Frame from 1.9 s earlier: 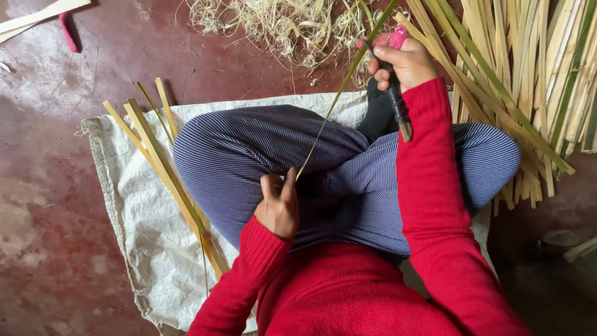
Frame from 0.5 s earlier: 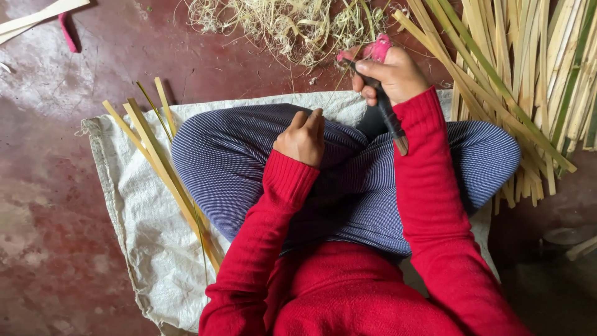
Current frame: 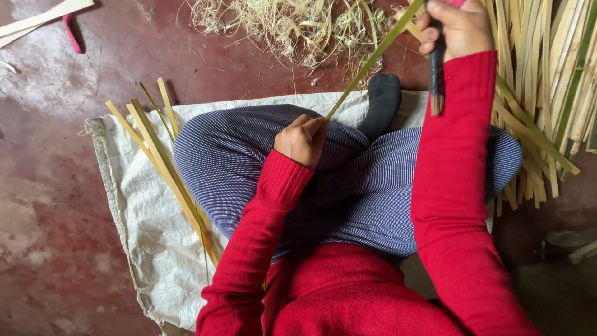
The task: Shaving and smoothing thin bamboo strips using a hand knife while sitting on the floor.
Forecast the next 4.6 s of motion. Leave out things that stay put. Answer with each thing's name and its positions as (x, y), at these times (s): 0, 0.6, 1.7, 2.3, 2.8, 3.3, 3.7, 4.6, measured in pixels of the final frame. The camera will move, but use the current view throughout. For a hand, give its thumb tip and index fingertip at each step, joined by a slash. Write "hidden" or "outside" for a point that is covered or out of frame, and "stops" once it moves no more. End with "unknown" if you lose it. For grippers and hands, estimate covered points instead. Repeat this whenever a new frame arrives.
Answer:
black-handled knife: (437, 63) (368, 108) (410, 93) (419, 85) (404, 99) (389, 99) (359, 131) (391, 83)
thin green bamboo strip: (366, 67) (323, 73) (351, 92) (361, 93) (342, 88) (330, 111) (321, 98) (250, 162)
left hand: (323, 123)/(322, 121) (311, 78)/(323, 99) (314, 134)/(324, 155) (322, 144)/(339, 151) (327, 136)/(329, 137) (321, 142)/(323, 142) (319, 108)/(322, 121) (249, 154)/(263, 154)
right hand: (434, 1)/outside (339, 79)/(333, 81) (397, 41)/(392, 41) (413, 31)/(404, 14) (388, 47)/(375, 31) (369, 53)/(378, 58) (323, 98)/(329, 99) (384, 29)/(371, 26)

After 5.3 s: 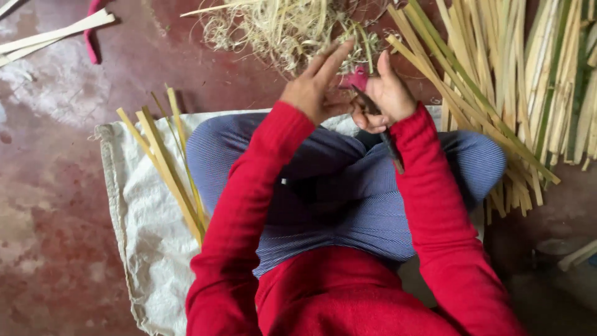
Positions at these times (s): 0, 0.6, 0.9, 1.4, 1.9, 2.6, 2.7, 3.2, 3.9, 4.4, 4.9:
black-handled knife: (382, 129) (509, 106) (482, 108) (438, 110) (393, 113) (355, 122) (357, 123) (356, 130) (357, 133) (361, 131) (357, 136)
thin green bamboo strip: (476, 91) (476, 91) (476, 91) (555, 65) (393, 75) (320, 95) (322, 93) (321, 93) (322, 97) (325, 96) (319, 100)
pile of bamboo shavings: (285, 28) (285, 28) outside outside (285, 25) stops
left hand: (328, 106)/(340, 36) (285, 77)/(284, 66) (307, 66)/(306, 34) (332, 57)/(329, 51) (375, 105)/(376, 97) (317, 106)/(320, 95) (322, 108)/(320, 94) (319, 106)/(328, 100) (322, 110)/(325, 125) (327, 108)/(328, 124) (313, 112)/(320, 109)
right hand: (394, 48)/(329, 77) (482, 60)/(480, 56) (484, 111)/(479, 99) (519, 92)/(538, 84) (388, 64)/(394, 59) (334, 92)/(335, 104) (334, 92)/(337, 105) (331, 101)/(325, 102) (326, 107)/(325, 105) (331, 102)/(340, 108) (328, 110)/(321, 103)

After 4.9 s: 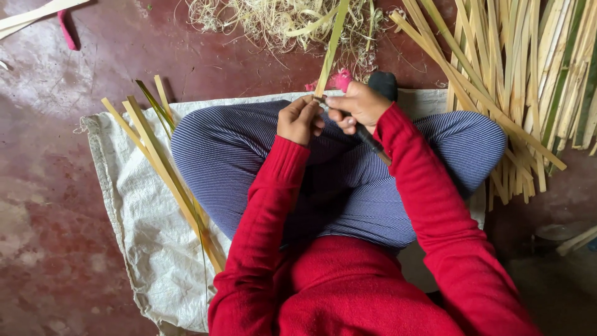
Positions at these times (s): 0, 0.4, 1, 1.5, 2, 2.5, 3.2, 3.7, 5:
black-handled knife: (359, 128) (360, 128) (366, 123) (384, 97) (394, 85) (364, 112) (366, 102) (365, 105) (371, 101)
thin green bamboo strip: (320, 91) (320, 93) (327, 91) (341, 87) (341, 84) (332, 67) (325, 87) (326, 85) (330, 93)
left hand: (313, 102)/(320, 98) (324, 108)/(325, 107) (330, 101)/(320, 119) (335, 108)/(336, 127) (323, 112)/(329, 126) (323, 86)/(323, 85) (311, 130)/(311, 125) (313, 118)/(313, 112) (314, 134)/(312, 136)
right hand: (329, 100)/(321, 92) (325, 100)/(328, 101) (335, 88)/(341, 96) (364, 58)/(364, 56) (381, 35)/(380, 35) (335, 79)/(325, 71) (339, 69)/(340, 64) (343, 65)/(345, 63) (352, 66)/(349, 62)

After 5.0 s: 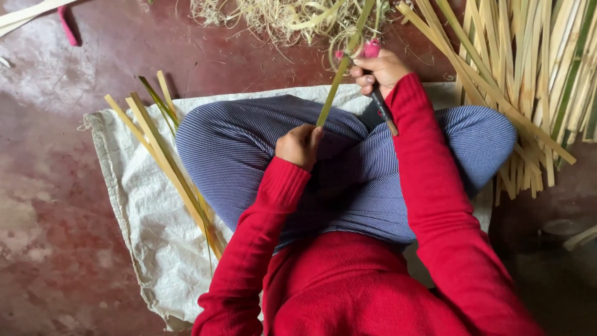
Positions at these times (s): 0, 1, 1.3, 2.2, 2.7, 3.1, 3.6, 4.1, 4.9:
black-handled knife: (377, 95) (376, 97) (370, 114) (361, 124) (374, 103) (375, 100) (407, 68) (395, 62) (356, 68)
thin green bamboo strip: (335, 88) (335, 88) (340, 60) (332, 69) (334, 89) (331, 92) (328, 71) (300, 35) (292, 35)
left hand: (318, 131)/(316, 132) (321, 134)/(317, 132) (331, 88)/(333, 90) (320, 99)/(327, 95) (328, 107)/(333, 110) (323, 117)/(328, 119) (316, 112)/(313, 106) (291, 69)/(294, 66) (295, 79)/(293, 76)
right hand: (357, 59)/(355, 55) (352, 60)/(358, 59) (340, 75)/(345, 73) (333, 93)/(326, 83) (354, 60)/(349, 57) (353, 61)/(351, 58) outside outside (339, 15)/(339, 8)

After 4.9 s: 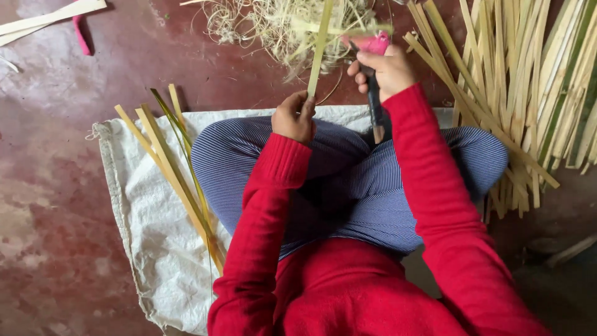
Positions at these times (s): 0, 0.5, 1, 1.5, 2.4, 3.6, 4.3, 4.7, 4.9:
black-handled knife: (373, 95) (392, 66) (413, 33) outside (378, 106) hidden (372, 128) (371, 128) (374, 122)
thin green bamboo strip: (317, 61) (304, 71) (338, 107) (304, 107) (320, 92) (286, 128) (346, 69) (340, 80) (337, 87)
pile of bamboo shavings: (294, 26) (294, 26) (294, 26) (294, 26) (294, 26) outside (296, 19) stops
left hand: (316, 100)/(314, 97) (302, 99)/(303, 95) (330, 140)/(327, 139) (298, 145)/(301, 141) (314, 118)/(319, 120) (285, 155)/(290, 151) (334, 105)/(333, 103) (327, 111)/(324, 106) (329, 116)/(325, 111)
right hand: (362, 48)/(363, 42) outside outside outside (370, 74)/(358, 58) outside (346, 93)/(345, 89) (341, 97)/(345, 84) (345, 88)/(349, 79)

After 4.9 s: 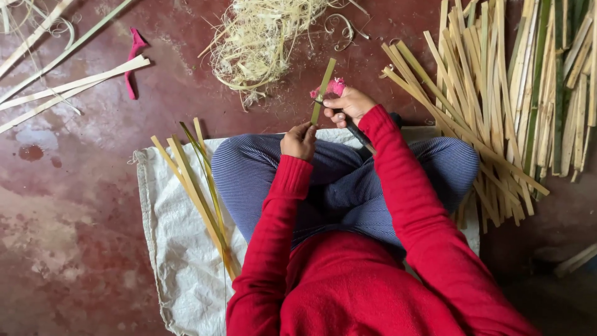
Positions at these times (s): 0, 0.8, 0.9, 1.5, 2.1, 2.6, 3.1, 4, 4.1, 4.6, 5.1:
black-handled knife: (353, 129) (377, 95) (370, 106) (353, 124) (353, 120) (373, 112) (354, 134) (359, 125) (362, 126) (378, 109) (345, 144)
thin green bamboo strip: (319, 103) (320, 119) (314, 111) (319, 106) (316, 111) (316, 115) (325, 91) (329, 103) (330, 105) (332, 115) (324, 96)
left hand: (314, 129)/(310, 125) (311, 148)/(314, 147) (306, 139)/(310, 140) (314, 134)/(314, 131) (312, 139)/(311, 136) (308, 143)/(310, 142) (305, 138)/(306, 140) (315, 145)/(320, 149) (316, 149)/(321, 154) (313, 160)/(315, 163) (308, 143)/(309, 144)
right hand: (323, 101)/(325, 93) (361, 61)/(354, 59) (355, 63)/(344, 67) (327, 97)/(332, 98) (326, 93)/(330, 94) (356, 74)/(347, 70) (331, 94)/(331, 91) (339, 96)/(340, 93) (342, 92)/(343, 90) (363, 75)/(360, 71) (315, 122)/(316, 111)

